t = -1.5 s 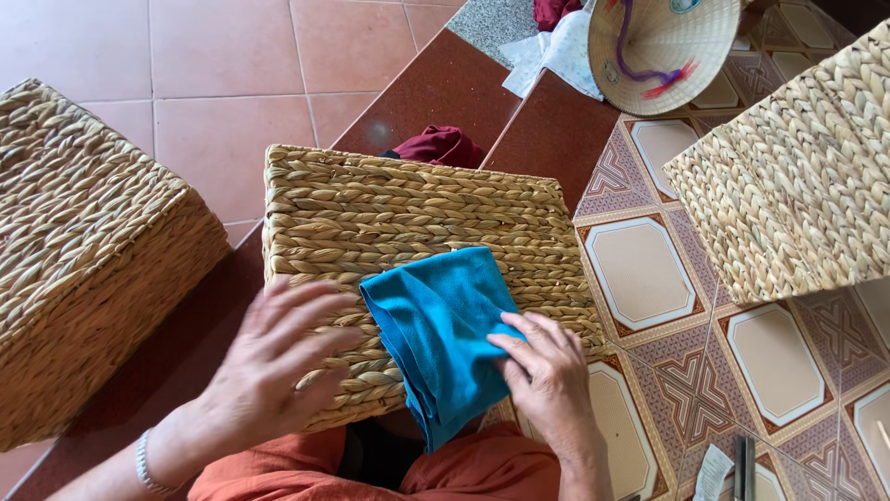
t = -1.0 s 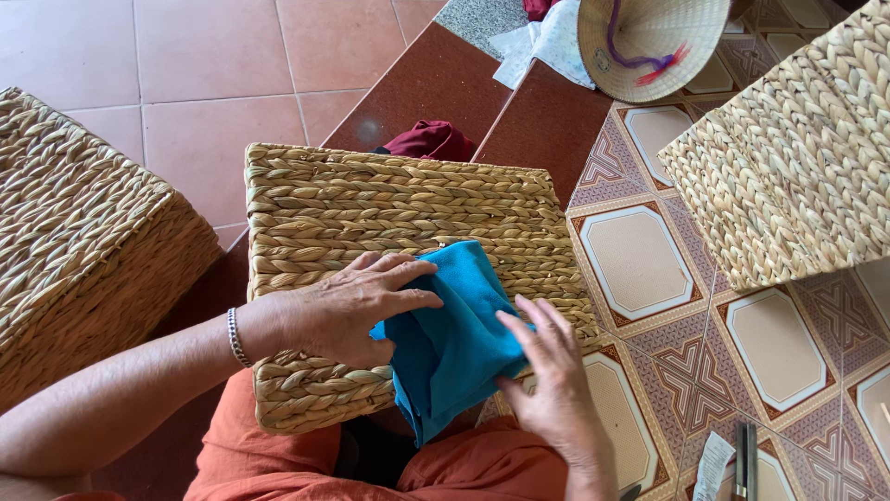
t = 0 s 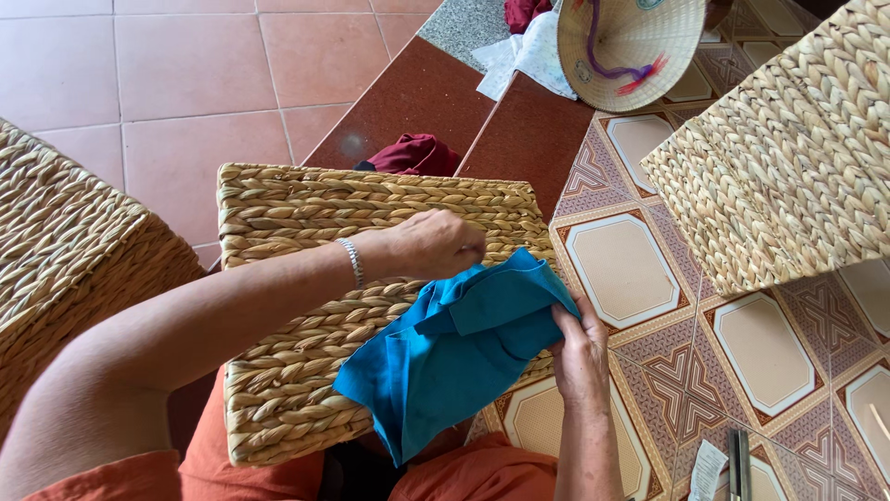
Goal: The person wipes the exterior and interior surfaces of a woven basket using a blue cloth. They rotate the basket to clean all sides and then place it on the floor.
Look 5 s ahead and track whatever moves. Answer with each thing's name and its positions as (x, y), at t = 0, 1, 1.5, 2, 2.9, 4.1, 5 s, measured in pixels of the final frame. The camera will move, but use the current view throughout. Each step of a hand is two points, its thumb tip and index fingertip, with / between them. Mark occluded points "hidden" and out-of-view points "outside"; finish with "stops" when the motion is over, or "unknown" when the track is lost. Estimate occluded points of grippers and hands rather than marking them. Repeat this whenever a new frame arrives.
blue cloth: (456, 348) (486, 321) (466, 343) (478, 339) (494, 337) (492, 359) (583, 357)
left hand: (478, 261)/(480, 258) (518, 221)/(548, 203) (471, 277)/(491, 258) (490, 258)/(506, 252) (488, 287)/(505, 272) (442, 376)/(452, 360) (285, 376)/(278, 320)
right hand: (560, 303)/(552, 288) (574, 276)/(591, 254) (563, 361)/(563, 321) (544, 313)/(553, 300) (542, 330)/(555, 310) (490, 366)/(520, 313) (564, 365)/(615, 339)

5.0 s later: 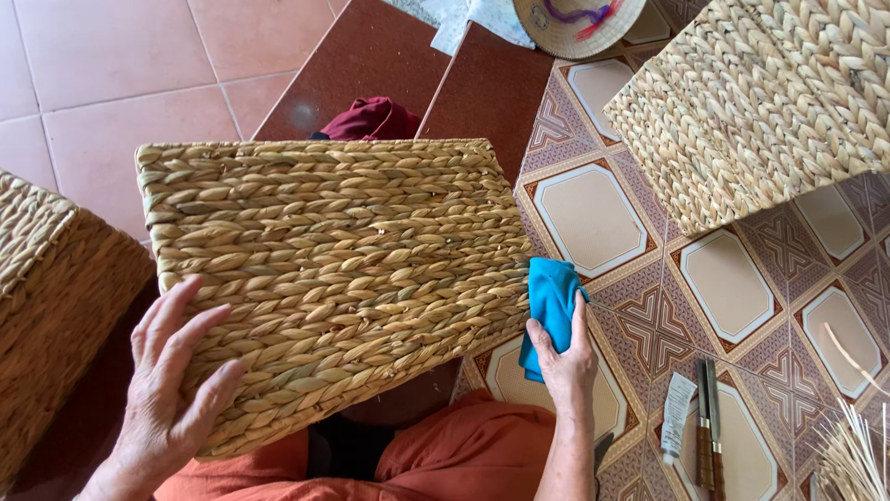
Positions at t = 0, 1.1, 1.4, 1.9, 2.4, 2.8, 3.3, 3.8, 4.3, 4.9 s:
blue cloth: (551, 313) (542, 315) (285, 382) (518, 293) (436, 257) (359, 271) (355, 284) (367, 284) (372, 306) (342, 345)
golden woven basket: (338, 278) (349, 272) (359, 267) (341, 257) stops
left hand: (240, 368)/(223, 312) (219, 352)/(174, 287) (199, 349)/(177, 288) (217, 343)/(187, 286) (274, 332)/(243, 272) (338, 290)/(346, 226) (340, 325)/(361, 238) (343, 316)/(355, 233) (337, 306)/(371, 277) (342, 364)/(348, 275)
right hand: (533, 323)/(581, 292) (533, 316)/(571, 286) (292, 438)/(310, 367) (510, 297)/(539, 257) (438, 286)/(466, 236) (415, 264)/(409, 259) (423, 243)/(427, 218) (426, 247)/(418, 249) (426, 243)/(414, 237) (345, 277)/(367, 230)

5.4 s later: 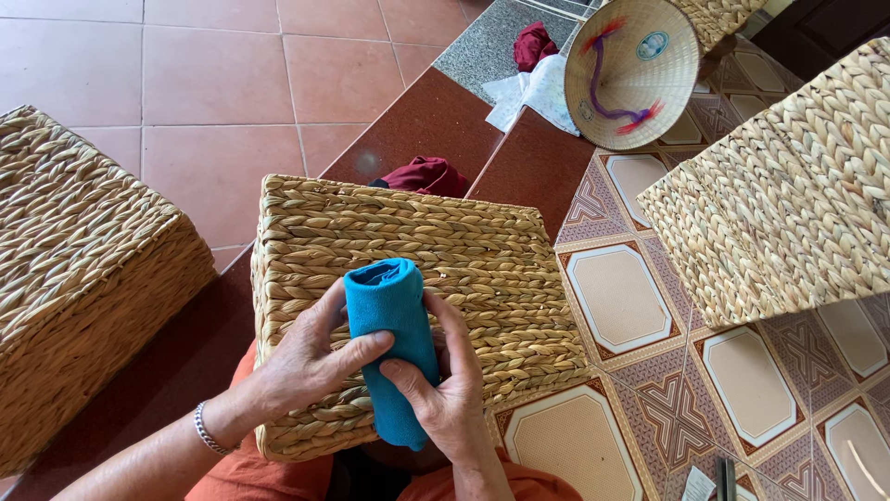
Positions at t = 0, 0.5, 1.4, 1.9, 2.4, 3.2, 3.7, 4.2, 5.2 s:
blue cloth: (392, 348) (379, 310) (528, 249) (267, 344) (488, 312) (531, 380) (514, 397) (602, 379) (289, 106)
golden woven basket: (410, 303) (410, 303) (387, 296) (413, 298) (412, 307) (407, 313) (399, 320) (406, 304) outside
left hand: (384, 345)/(384, 287) (384, 332)/(370, 293) (327, 435)/(261, 320) (338, 448)/(269, 343) (284, 407)/(247, 333) (257, 400)/(240, 328) (249, 401)/(236, 330) (234, 316)/(265, 316) outside
right hand: (387, 362)/(426, 292) (336, 382)/(411, 300) (519, 248)/(534, 255) (329, 359)/(308, 323) (486, 350)/(502, 342) (520, 401)/(534, 410) (512, 416)/(526, 415) (617, 379)/(595, 366) (306, 96)/(289, 115)

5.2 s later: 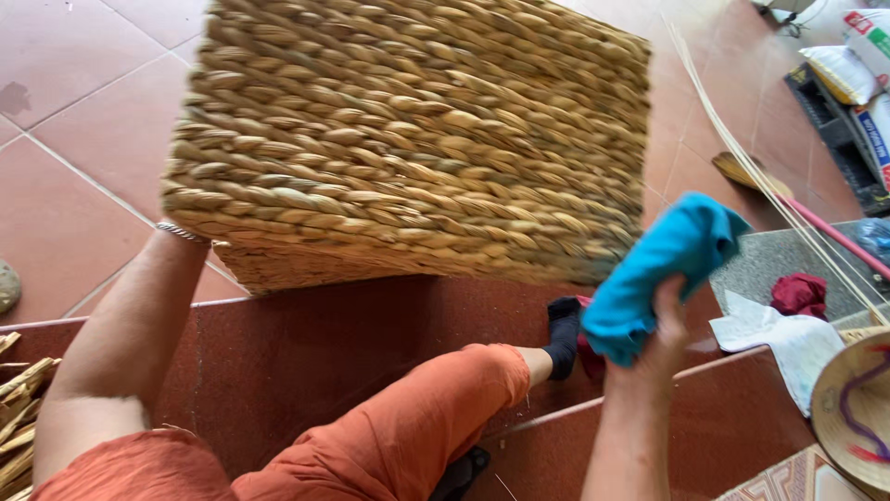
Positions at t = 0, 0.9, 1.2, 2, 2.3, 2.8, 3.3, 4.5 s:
blue cloth: (659, 276) (566, 202) (597, 309) outside outside outside outside outside
golden woven basket: (410, 139) (338, 145) (395, 155) hidden hidden hidden hidden hidden
left hand: (272, 109)/(296, 99) (251, 123)/(250, 102) (354, 190)/(352, 163) outside outside outside outside outside
right hand: (681, 281)/(652, 280) (581, 202)/(549, 186) (619, 306)/(581, 295) outside outside outside outside outside

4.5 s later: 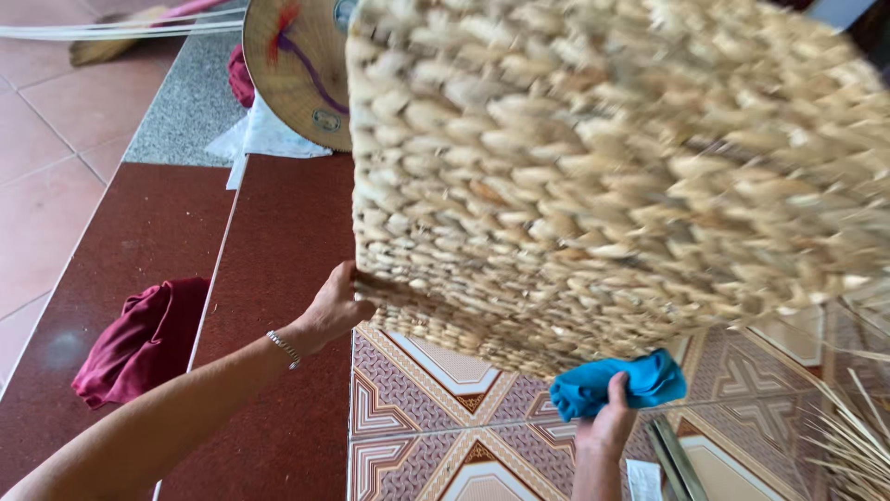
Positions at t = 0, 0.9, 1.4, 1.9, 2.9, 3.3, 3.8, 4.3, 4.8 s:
blue cloth: (617, 384) outside (869, 432) outside outside outside outside outside outside
small pale woven basket: (612, 146) (680, 135) hidden hidden hidden outside outside outside outside
large pale woven basket: (508, 320) (504, 366) stops
left hand: (371, 307)/(369, 278) outside/(424, 18) (311, 265)/(306, 147) outside outside outside outside outside outside
right hand: (624, 370)/(614, 363) outside outside outside outside/(568, 484) outside outside outside outside

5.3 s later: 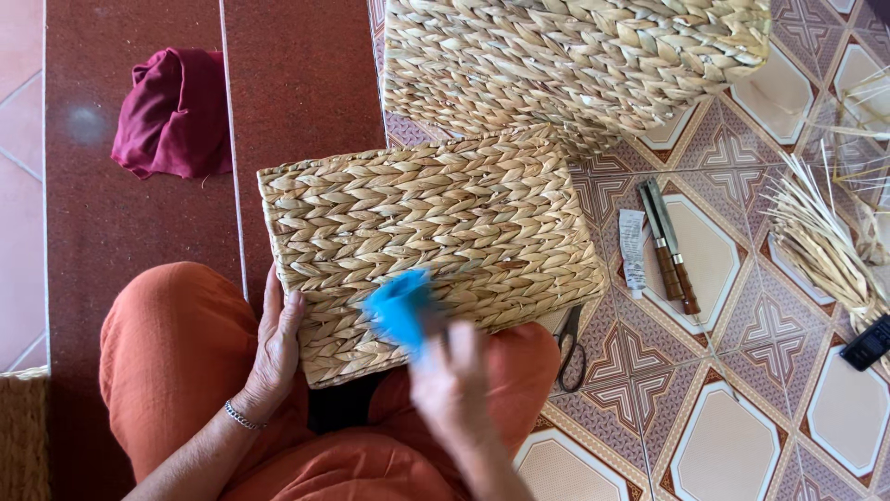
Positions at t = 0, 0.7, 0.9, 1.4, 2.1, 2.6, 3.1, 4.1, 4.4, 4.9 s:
blue cloth: (403, 312) (320, 331) (445, 257) (470, 161) (573, 151) (309, 283) (564, 266) (470, 298) (342, 360) (579, 292)
left hand: (294, 292)/(284, 257) (294, 288)/(286, 255) (298, 293)/(287, 258) (308, 297)/(288, 260) (316, 298)/(295, 258) (304, 302)/(298, 266) (303, 296)/(291, 256) (293, 292)/(287, 255) stops
right hand: (426, 348)/(433, 325) (340, 355)/(338, 321) (462, 293)/(473, 282) (457, 191)/(468, 184) (559, 160)/(573, 166) (340, 312)/(340, 279) (546, 286)/(564, 290) (464, 328)/(478, 318) (369, 392)/(377, 357) (553, 298)/(598, 285)

